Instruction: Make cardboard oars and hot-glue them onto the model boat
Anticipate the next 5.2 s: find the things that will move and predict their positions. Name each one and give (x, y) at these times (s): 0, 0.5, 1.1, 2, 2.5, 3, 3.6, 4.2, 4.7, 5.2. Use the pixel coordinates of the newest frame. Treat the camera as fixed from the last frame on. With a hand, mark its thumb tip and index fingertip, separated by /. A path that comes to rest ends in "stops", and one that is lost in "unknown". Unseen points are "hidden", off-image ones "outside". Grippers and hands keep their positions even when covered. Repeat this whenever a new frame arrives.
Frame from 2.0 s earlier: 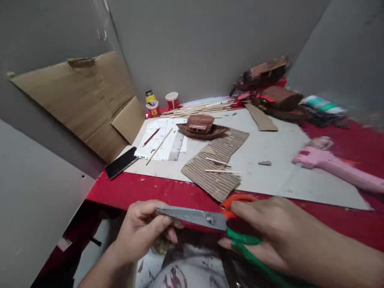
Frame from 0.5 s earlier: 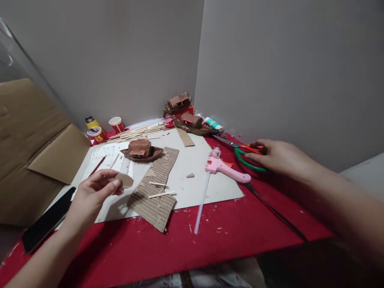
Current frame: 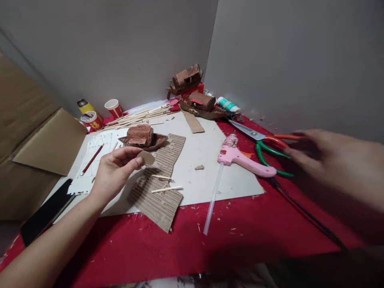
small oval cardboard piece: (146, 158) (153, 162) (143, 160) (175, 174) (167, 170) (163, 167) (165, 167) (172, 183) (172, 178) (166, 173)
short wooden stick: (167, 190) (164, 191) (171, 170) (180, 183) (186, 193) (186, 185) (191, 171) hidden hidden (190, 197)
left hand: (145, 158)/(143, 152) (153, 159)/(153, 155) (142, 158)/(143, 151) (172, 170)/(165, 163) (165, 168)/(165, 159) (160, 164)/(158, 158) (162, 168)/(161, 157) (173, 183)/(170, 170) (167, 175)/(169, 166) (162, 173)/(157, 168)
right hand: (285, 147)/(285, 139) (176, 187)/(176, 194) (172, 177)/(170, 179) (186, 189)/(181, 189) (176, 186)/(177, 185) (179, 186)/(178, 185) (190, 176)/(190, 172) (170, 190)/(181, 198) (168, 186)/(181, 192) (176, 194)/(182, 190)

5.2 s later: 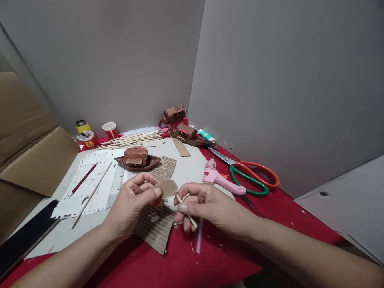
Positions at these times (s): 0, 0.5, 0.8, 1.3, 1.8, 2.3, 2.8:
small oval cardboard piece: (167, 189) (165, 193) (167, 195) (168, 199) (172, 205) (174, 210) (173, 211)
short wooden stick: (187, 211) (179, 197) (180, 193) (181, 185) (183, 178) (177, 184) (173, 183)
left hand: (164, 189)/(158, 185) (166, 190)/(162, 182) (168, 192)/(162, 186) (170, 195)/(163, 190) (174, 201)/(165, 197) (177, 206)/(176, 198) (177, 206)/(178, 202)
right hand: (177, 206)/(179, 205) (171, 196)/(176, 194) (172, 203)/(168, 200) (177, 208)/(166, 212) (179, 177)/(179, 184) (172, 186)/(180, 189) (169, 188)/(178, 189)

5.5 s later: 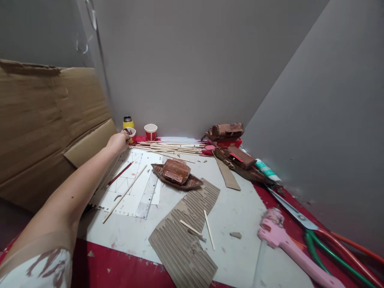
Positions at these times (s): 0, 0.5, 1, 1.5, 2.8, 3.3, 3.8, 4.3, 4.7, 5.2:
small oval cardboard piece: hidden hidden hidden hidden hidden (132, 210) (134, 205) (136, 206) (137, 206) (149, 212)
red paper cup of brown paint: (129, 136) (129, 141) (130, 154) (144, 234) (154, 212) stops
blue paintbrush: hidden hidden (120, 152) hidden (180, 198) (193, 199) (193, 196) (194, 205) (197, 205) (198, 214)

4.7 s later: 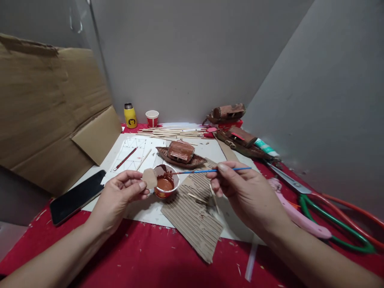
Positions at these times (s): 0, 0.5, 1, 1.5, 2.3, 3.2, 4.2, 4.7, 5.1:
small oval cardboard piece: (149, 178) (162, 181) (160, 182) (161, 183) (160, 184) stops
blue paintbrush: (207, 171) (209, 176) (203, 185) (199, 185) (208, 180) (201, 190) (208, 188) stops
left hand: (148, 183)/(142, 178) (160, 187)/(157, 181) (157, 187)/(149, 185) (158, 191)/(151, 186) (155, 190)/(148, 184) (152, 186)/(143, 183) stops
right hand: (217, 165)/(215, 171) (221, 174)/(218, 175) (215, 180)/(212, 183) (210, 184)/(207, 184) (219, 182)/(215, 179) (215, 189)/(210, 187) (218, 186)/(213, 186) stops

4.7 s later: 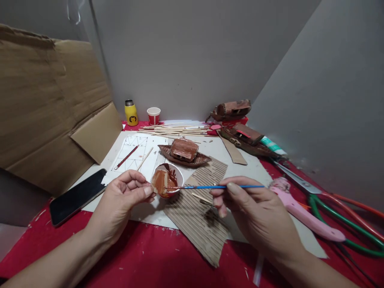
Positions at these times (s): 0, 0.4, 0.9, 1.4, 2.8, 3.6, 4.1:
small oval cardboard piece: (161, 182) (161, 182) (166, 185) (164, 184) (161, 185) (161, 185) (165, 189)
blue paintbrush: (214, 187) (216, 190) (211, 193) (211, 194) (228, 201) (224, 214) (217, 217)
right hand: (227, 185)/(220, 186) (225, 186)/(219, 187) (223, 192)/(216, 191) (222, 193)/(215, 193) (238, 204)/(229, 199) (229, 218)/(222, 211) (226, 224)/(218, 216)

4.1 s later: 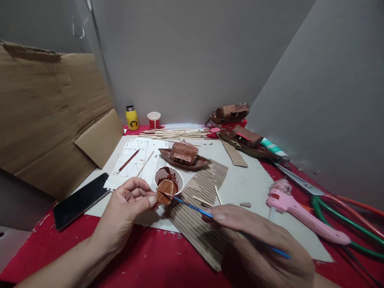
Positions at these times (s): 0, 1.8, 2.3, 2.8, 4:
small oval cardboard piece: (166, 192) (163, 189) (162, 189) (152, 177) (111, 158)
red paper cup of brown paint: (170, 183) (170, 183) (170, 183) (170, 183) (163, 189)
blue paintbrush: (216, 218) (209, 223) hidden hidden (168, 171)
left hand: (157, 195)/(148, 190) (156, 195)/(145, 194) (155, 194)/(144, 193) (146, 183)/(135, 183) (106, 167)/(98, 167)
right hand: (225, 226)/(216, 217) (235, 256)/(215, 239) unknown

